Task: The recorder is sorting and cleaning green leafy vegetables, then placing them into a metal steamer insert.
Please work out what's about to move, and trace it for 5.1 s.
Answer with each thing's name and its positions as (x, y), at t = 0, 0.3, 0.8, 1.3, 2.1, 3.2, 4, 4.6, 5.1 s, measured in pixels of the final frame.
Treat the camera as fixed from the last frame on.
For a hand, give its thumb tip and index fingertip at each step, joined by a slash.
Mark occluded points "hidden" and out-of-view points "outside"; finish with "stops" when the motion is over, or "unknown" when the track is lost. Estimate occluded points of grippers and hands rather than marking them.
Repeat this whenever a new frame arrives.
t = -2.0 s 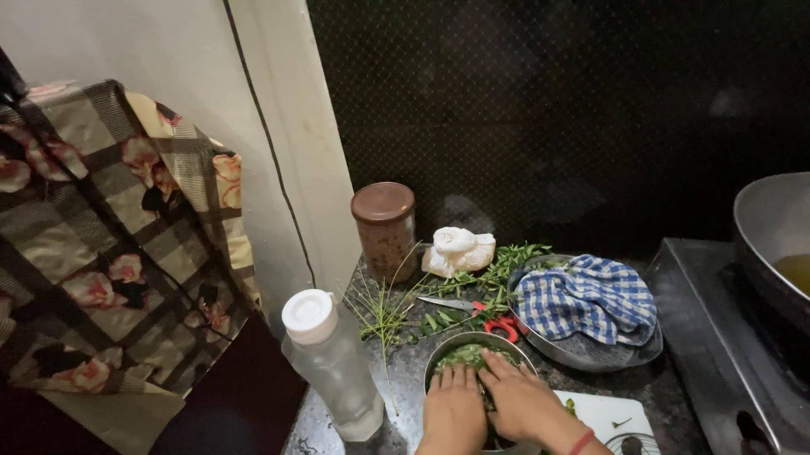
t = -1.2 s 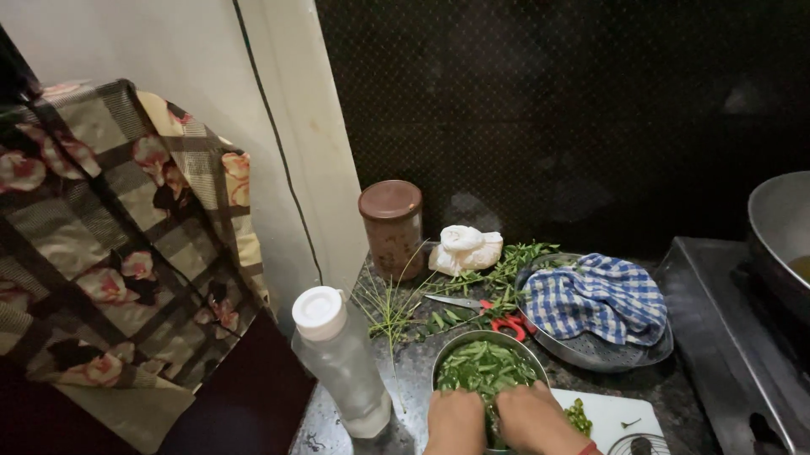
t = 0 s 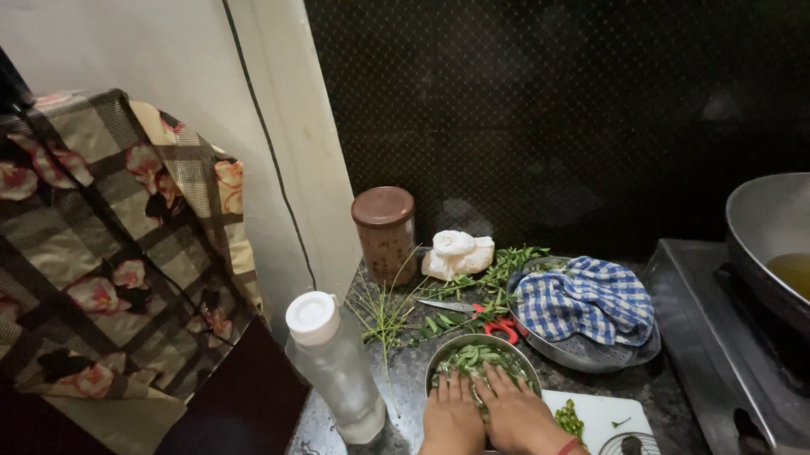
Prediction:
blue and white checked cloth: (585, 301) (585, 301) (585, 301) (585, 301) (585, 301) (527, 173) (415, 285) (410, 265) (405, 260)
left hand: (471, 405)/(461, 376) (470, 398)/(467, 392) (466, 386)/(471, 382) (470, 392)/(476, 355) (460, 386)/(455, 355) (454, 371)/(445, 355) (424, 278)/(428, 280) (433, 267)/(433, 264) (434, 257)/(441, 256)
right hand: (489, 419)/(479, 372) (492, 396)/(490, 379) (493, 389)/(486, 381) (495, 378)/(491, 361) (501, 397)/(492, 363) (575, 157)/(569, 144) (537, 285)/(537, 273) (539, 261)/(545, 259) (500, 246)/(507, 235)

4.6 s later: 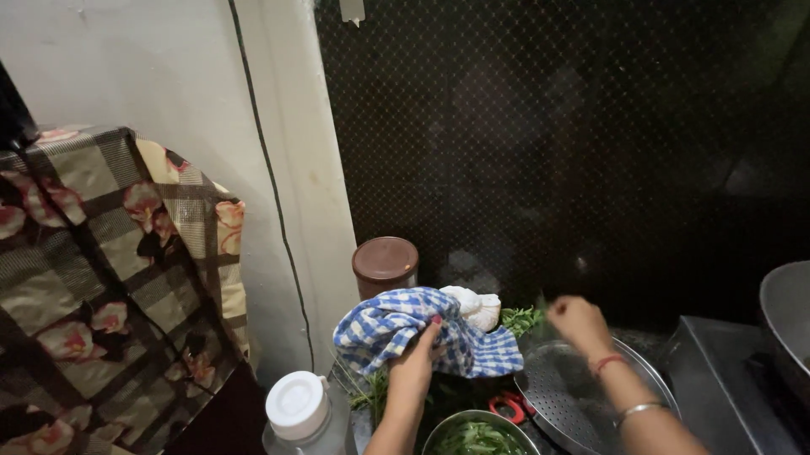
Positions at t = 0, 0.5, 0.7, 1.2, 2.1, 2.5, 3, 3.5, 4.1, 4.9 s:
blue and white checked cloth: (415, 329) (413, 331) (459, 308) (480, 346) (476, 366) (461, 356) (436, 365) stops
perforated metal steamer insert: (591, 397) (591, 397) (591, 397) (591, 397) (591, 397) (591, 397) (591, 397) (598, 399) (542, 440) (448, 429)
round steel bowl: (481, 442) (481, 442) (481, 442) (481, 442) (481, 442) (481, 442) (490, 454) outside outside outside
left hand: (436, 322)/(435, 317) (439, 313)/(446, 310) (472, 302)/(486, 297) (466, 298)/(453, 286) (468, 313)/(454, 320) (455, 323)/(430, 329) (445, 388)/(416, 376) (434, 414)/(424, 401) (424, 370)/(428, 370) (433, 401)/(432, 389)
right hand: (545, 318)/(552, 315) (509, 304)/(514, 290) (509, 293)/(484, 294) (501, 312)/(490, 307) (482, 337)/(482, 318) (470, 342)/(471, 328) (520, 390)/(519, 376) (559, 418)/(557, 395) (550, 430)/(533, 397) outside

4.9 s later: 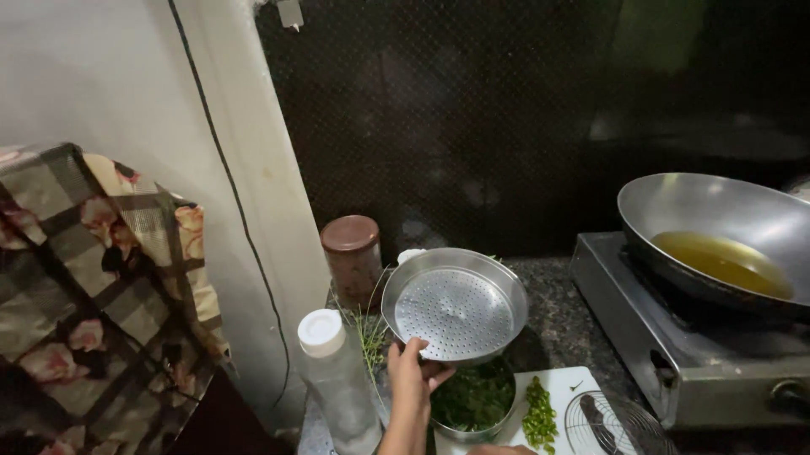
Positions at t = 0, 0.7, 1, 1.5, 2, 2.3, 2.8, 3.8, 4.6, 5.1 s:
perforated metal steamer insert: (454, 307) (442, 316) (446, 325) (451, 339) (450, 335) (471, 344) (484, 371) (493, 367) (478, 341) (561, 311)
knife with turquoise handle: hidden (536, 412) (521, 346) (463, 336) (491, 358) (491, 358) (491, 358) (491, 358) (496, 343) (571, 308)
wire skimmer ladle: (611, 427) (611, 427) (611, 427) (611, 427) (610, 421) (606, 423) (618, 435) (619, 408) (633, 248) outside
left hand: (422, 341)/(418, 335) (414, 354)/(407, 345) (417, 363)/(408, 354) (418, 377)/(413, 362) (417, 378)/(412, 363) (431, 384)/(425, 370) (436, 397)/(430, 386) (445, 392)/(438, 377) (427, 376)/(419, 364) (470, 348)/(461, 326)
right hand: outside/(478, 449) (525, 421)/(536, 410) (514, 362)/(522, 335) (475, 359)/(472, 327) (594, 402)/(595, 363) (601, 428)/(600, 368) outside/(591, 382) (690, 433)/(690, 425) (699, 317)/(684, 314) outside

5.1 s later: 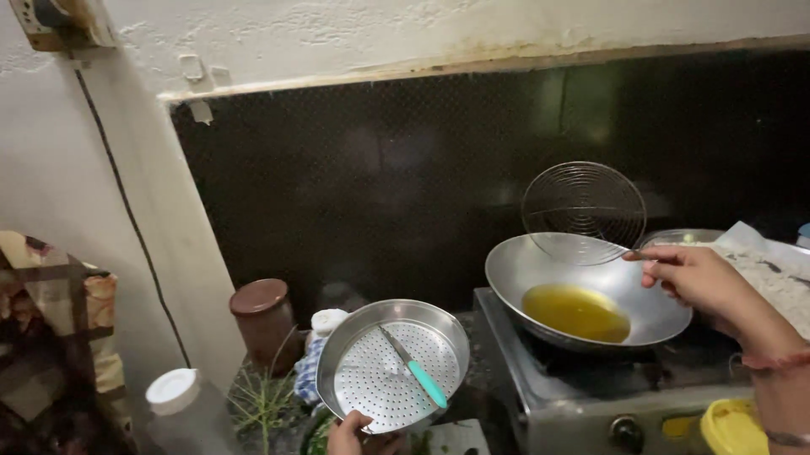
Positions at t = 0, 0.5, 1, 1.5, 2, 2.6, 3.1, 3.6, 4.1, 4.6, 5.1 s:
perforated metal steamer insert: (392, 367) (451, 314) (541, 271) (609, 289) (570, 296) (385, 361) (344, 379) (329, 379) (321, 384) (320, 385) (338, 384)
round steel bowl: (319, 436) (319, 436) (319, 436) (319, 436) (319, 436) (319, 436) outside outside (434, 416) (447, 413) (440, 420)
knife with turquoise handle: (413, 367) (489, 312) (531, 276) (582, 288) (539, 299) (367, 373) (319, 385) (305, 385) (296, 390) (296, 391) (317, 390)
wire skimmer ladle: (583, 212) (621, 213) (617, 222) (645, 269) (668, 282) hidden hidden hidden hidden hidden hidden
left hand: (365, 418)/(366, 400) (411, 366)/(406, 359) (469, 297)/(480, 305) (521, 303)/(543, 314) (480, 325)/(501, 333) (350, 409)/(351, 407) (318, 429)/(326, 420) (308, 438)/(310, 425) (301, 446)/(300, 427) (303, 445)/(304, 435) (329, 441)/(329, 426)
right hand: (642, 272)/(624, 263) (683, 262)/(663, 256) (677, 253)/(660, 245) (683, 279)/(667, 271) (674, 259)/(673, 244) (462, 359)/(454, 353) (430, 446)/(426, 434) (428, 440)/(419, 416) (469, 419)/(476, 412) (480, 421)/(485, 426) (466, 415)/(472, 416)

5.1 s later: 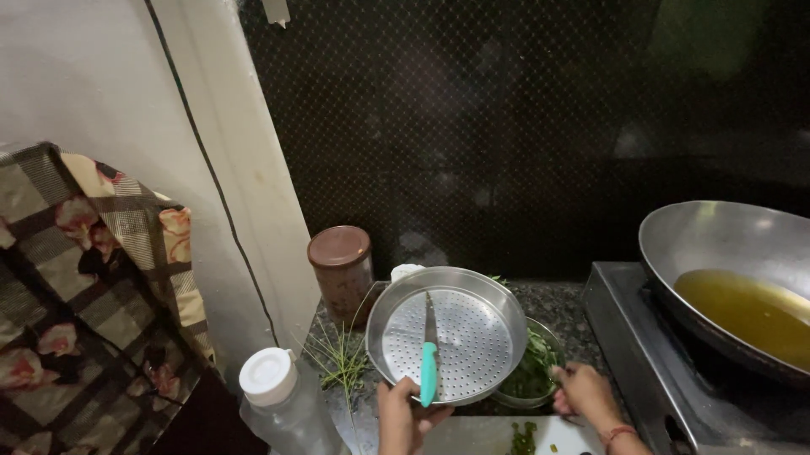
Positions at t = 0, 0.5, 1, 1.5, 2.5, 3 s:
perforated metal steamer insert: (445, 336) (507, 344) (507, 356) (517, 359) (509, 367) (469, 379)
knife with turquoise handle: (429, 348) (490, 353) (510, 357) (484, 448) hidden hidden
left hand: (418, 385)/(412, 363) (477, 387)/(464, 371) (476, 387)/(475, 380) (429, 404)/(429, 395) (474, 398)/(477, 405) (427, 395)/(429, 405)
right hand: (559, 365)/(563, 365) (487, 355)/(505, 333) (504, 364)/(513, 337) outside/(477, 427) outside/(528, 439) (554, 356)/(557, 341)

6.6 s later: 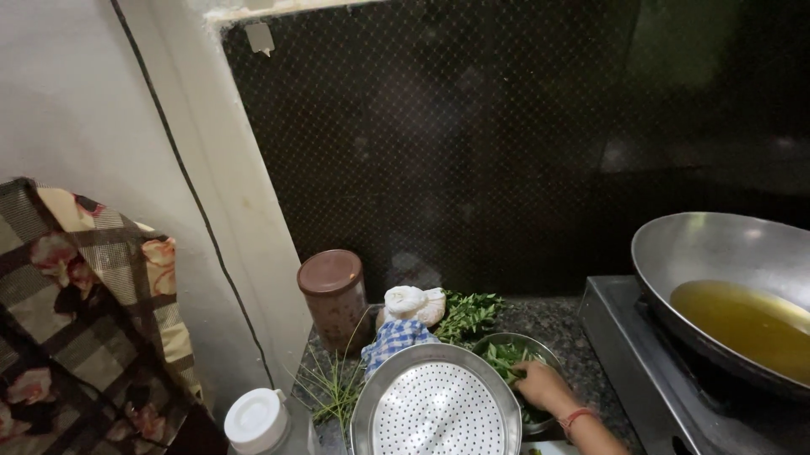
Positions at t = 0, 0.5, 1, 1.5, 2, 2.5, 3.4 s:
bunch of wet green leaves: (509, 368) (508, 369) (509, 373) (522, 387) (521, 389) (516, 384) (513, 374)
right hand: (518, 382)/(515, 367) (528, 398)/(512, 376) (536, 392)/(520, 382) (530, 390)/(520, 370) (536, 379)/(526, 365) (530, 407)/(518, 363) (531, 411)/(517, 373)

